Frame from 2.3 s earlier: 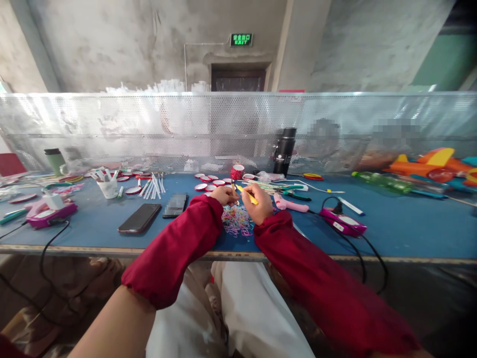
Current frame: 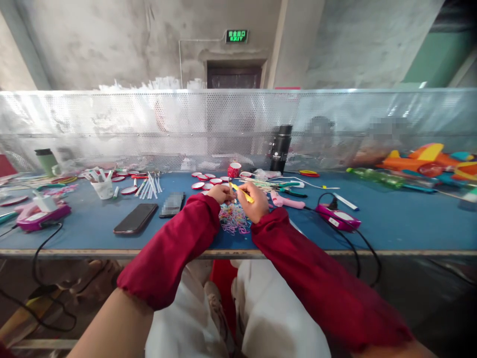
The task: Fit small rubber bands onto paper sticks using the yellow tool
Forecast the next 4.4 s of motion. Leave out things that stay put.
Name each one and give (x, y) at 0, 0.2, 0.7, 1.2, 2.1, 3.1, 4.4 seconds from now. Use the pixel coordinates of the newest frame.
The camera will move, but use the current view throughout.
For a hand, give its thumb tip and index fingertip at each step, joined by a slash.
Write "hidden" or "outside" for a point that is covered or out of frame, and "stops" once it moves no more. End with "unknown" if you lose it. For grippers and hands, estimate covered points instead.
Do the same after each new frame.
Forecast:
left hand: (240, 199)/(233, 199) (241, 199)/(233, 199) (241, 199)/(233, 198) (239, 196)/(234, 196) (232, 194)/(233, 195) (236, 198)/(233, 199) (238, 199)/(233, 200)

